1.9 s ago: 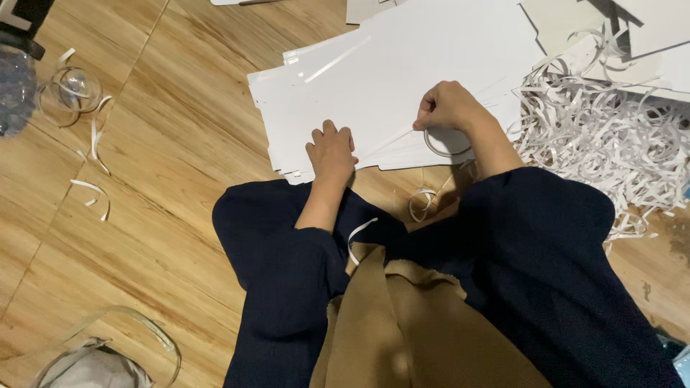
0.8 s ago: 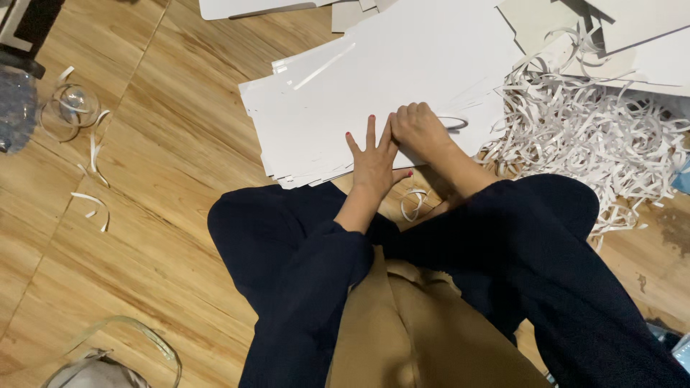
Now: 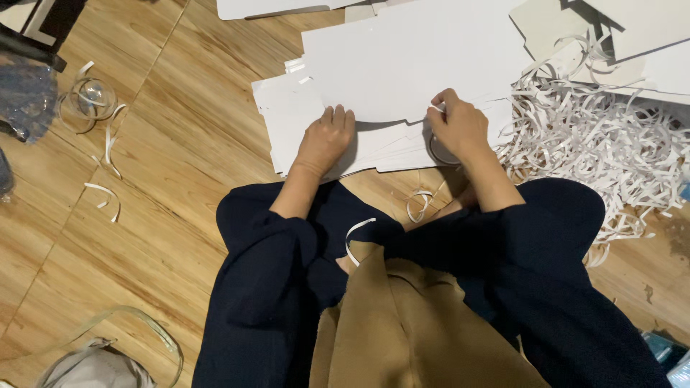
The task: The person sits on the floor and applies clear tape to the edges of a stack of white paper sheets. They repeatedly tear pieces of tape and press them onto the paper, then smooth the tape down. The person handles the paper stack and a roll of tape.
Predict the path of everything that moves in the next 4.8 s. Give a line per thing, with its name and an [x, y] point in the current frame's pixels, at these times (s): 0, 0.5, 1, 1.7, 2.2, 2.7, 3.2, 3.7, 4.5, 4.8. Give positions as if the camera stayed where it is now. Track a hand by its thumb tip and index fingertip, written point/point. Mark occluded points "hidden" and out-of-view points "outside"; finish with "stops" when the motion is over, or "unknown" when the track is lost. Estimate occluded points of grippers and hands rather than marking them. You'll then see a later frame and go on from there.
roll of tape: [448, 144] [420, 157] [366, 172] [369, 171] [394, 157] [394, 159] [391, 162] [390, 167] [397, 157] [398, 152]
white die-cut paper sheet: [410, 59] [393, 53] stops
left hand: [346, 121]/[347, 115] [334, 152]/[339, 140] [333, 161]/[334, 151] [337, 160]/[330, 146] [335, 163]/[329, 141] [342, 158]/[347, 145] [367, 150]/[365, 146] [364, 145]/[360, 144] [340, 149]/[344, 142] [338, 150]/[342, 142]
right hand: [431, 110]/[438, 106] [406, 125]/[407, 129] [342, 155]/[349, 155] [344, 157]/[352, 156] [372, 143]/[375, 141] [371, 144]/[378, 144] [374, 143]/[377, 145] [373, 142]/[377, 143] [376, 141]/[380, 143] [377, 135]/[381, 135]

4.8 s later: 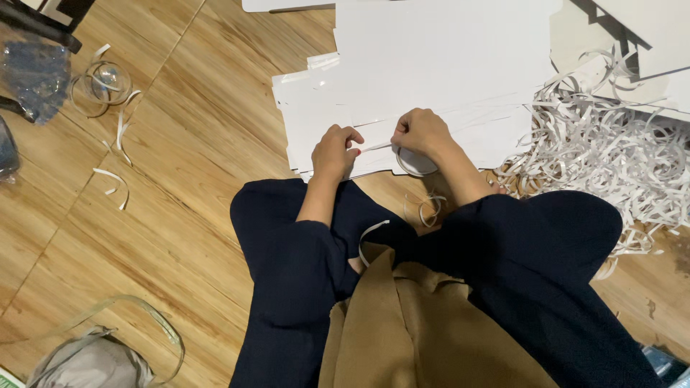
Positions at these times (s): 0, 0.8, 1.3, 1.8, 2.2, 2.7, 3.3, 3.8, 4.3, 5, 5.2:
roll of tape: [416, 157] [419, 170] [429, 148] [427, 154] [426, 162] [414, 178] [412, 173] [414, 174] [429, 168] [449, 177] [450, 174]
left hand: [355, 152]/[360, 144] [354, 152]/[357, 140] [357, 153]/[356, 145] [367, 171]/[370, 167] [370, 170]/[366, 165] [369, 164]/[367, 167] [354, 154]/[351, 159] [359, 158]/[353, 139] stops
right hand: [396, 139]/[400, 140] [394, 157]/[401, 157] [407, 131]/[409, 134] [403, 139]/[408, 141] [398, 150]/[408, 153] [392, 157]/[397, 159] [392, 151]/[396, 152] [392, 149]/[396, 139] [411, 147]/[417, 150] [427, 155]/[430, 155] [429, 150]/[431, 150]

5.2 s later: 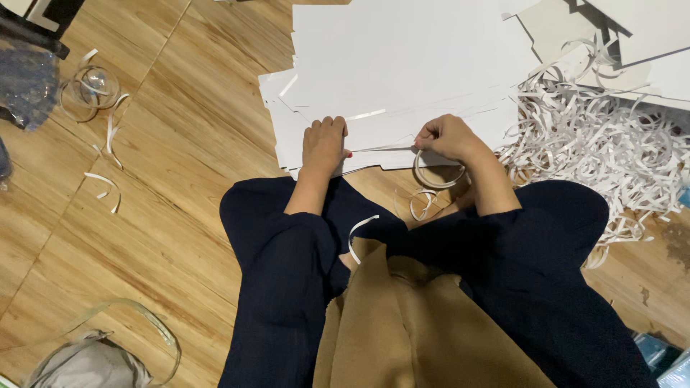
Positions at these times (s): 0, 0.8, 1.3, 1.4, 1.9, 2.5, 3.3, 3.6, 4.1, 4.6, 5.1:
roll of tape: [439, 167] [427, 125] [430, 131] [429, 132] [427, 117] [430, 109] [425, 90] [439, 126] [438, 152] [390, 170] [377, 173]
white die-cut paper sheet: [405, 55] [405, 55] [404, 40] [407, 34] stops
white die-cut paper sheet: [399, 124] [399, 124] [399, 124] [399, 124] [399, 124] [399, 124] [399, 124] [399, 124] [401, 115] [389, 91] [389, 91]
left hand: [346, 153]/[342, 137] [348, 155]/[344, 133] [345, 156]/[364, 105] [344, 156]/[362, 95] [343, 161]/[355, 92] [353, 155]/[372, 111] [406, 160]/[386, 117] [395, 147]/[350, 110] [331, 120]/[299, 126] [344, 122]/[347, 115] [337, 165]/[339, 156]
right hand: [417, 144]/[419, 144] [401, 107]/[406, 108] [402, 118]/[409, 116] [404, 120]/[411, 118] [397, 106]/[402, 106] [399, 101]/[398, 101] [389, 103]/[390, 106] [400, 80]/[422, 85] [414, 107]/[429, 90] [376, 151]/[380, 153] [354, 159]/[358, 160]

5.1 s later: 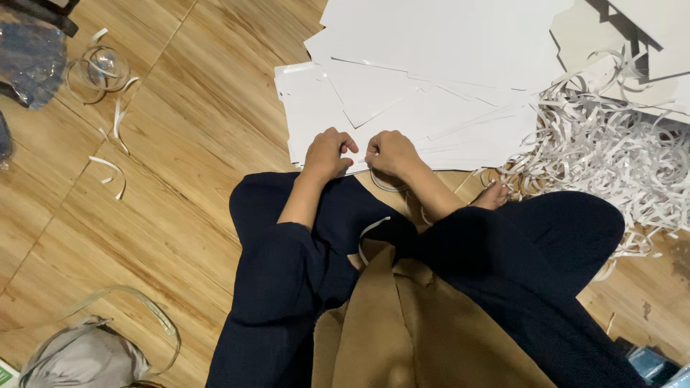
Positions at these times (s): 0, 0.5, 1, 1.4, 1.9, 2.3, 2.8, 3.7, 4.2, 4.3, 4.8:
roll of tape: [389, 172] [392, 170] [452, 149] [450, 151] [448, 151] [478, 143] [449, 196] [404, 166] [378, 163] [375, 158] [354, 153]
white die-cut paper sheet: [420, 121] [420, 121] [420, 121] [420, 121] [420, 121] [420, 121] [431, 122] [403, 100] [401, 90] stops
left hand: [350, 162]/[352, 153] [355, 161]/[351, 152] [355, 158]/[351, 152] [357, 158]/[352, 151] [417, 173]/[422, 128] [434, 186]/[422, 136] [360, 150]/[358, 150] [348, 112]/[347, 117] [335, 122]/[338, 114] [326, 124]/[327, 108] [321, 129]/[326, 117]
right hand: [368, 157]/[371, 158] [370, 155]/[371, 160] [427, 135]/[431, 133] [429, 134]/[432, 133] [428, 132]/[432, 131] [449, 113]/[452, 112] [426, 159]/[437, 152] [398, 143]/[394, 137] [365, 149]/[367, 149] [358, 137]/[360, 136] [342, 123]/[343, 126]

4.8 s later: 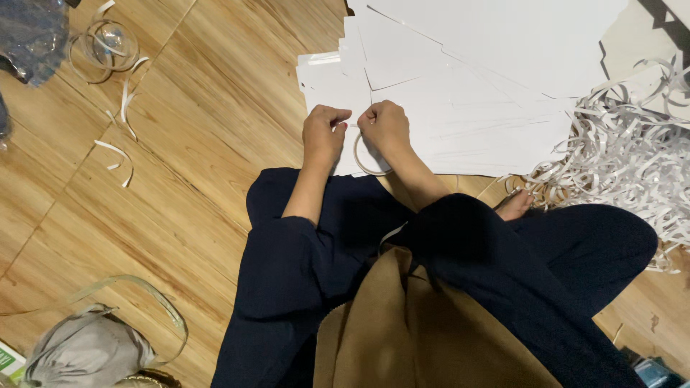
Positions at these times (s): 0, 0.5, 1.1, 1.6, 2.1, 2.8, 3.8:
roll of tape: [376, 152] [376, 152] [453, 144] [449, 146] [447, 148] [443, 185] [393, 168]
white die-cut paper sheet: [433, 116] [433, 116] [433, 116] [433, 116] [433, 116] [464, 127] [454, 112]
left hand: [343, 124]/[349, 113] [350, 123]/[346, 114] [349, 123]/[345, 115] [349, 123]/[344, 115] [434, 165]/[423, 119] [359, 114]/[356, 108] [359, 149]/[357, 143]
right hand: [365, 119]/[366, 123] [364, 122]/[365, 124] [434, 120]/[437, 117] [435, 120]/[437, 118] [428, 115]/[427, 119] [437, 150]/[439, 155] [372, 142]/[375, 148]

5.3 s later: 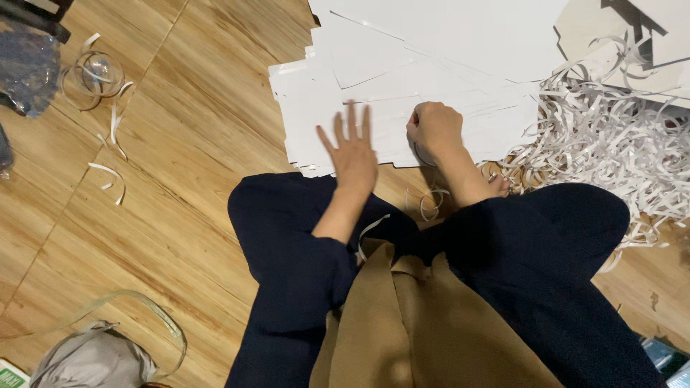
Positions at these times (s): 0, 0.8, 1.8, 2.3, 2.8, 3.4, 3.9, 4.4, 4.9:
roll of tape: [433, 147] [430, 194] [389, 167] [367, 165] [372, 164] [437, 144] [433, 143] [453, 135] [426, 160]
white die-cut paper sheet: [395, 127] [404, 124] [401, 102] stops
left hand: [372, 155]/[365, 108] [329, 136]/[328, 134] [330, 128]/[329, 122] [330, 151]/[332, 141] [334, 148]/[331, 142] [332, 146]/[331, 142] [324, 138]/[324, 124] [423, 172]/[403, 125] [395, 155]/[368, 100]
right hand: [415, 126]/[416, 125] [404, 156]/[419, 133] [369, 144]/[376, 147] [346, 141]/[352, 145] [347, 143]/[352, 144] [413, 124]/[418, 125] [417, 121]/[416, 120] [414, 112]/[417, 114] [384, 132]/[384, 106]

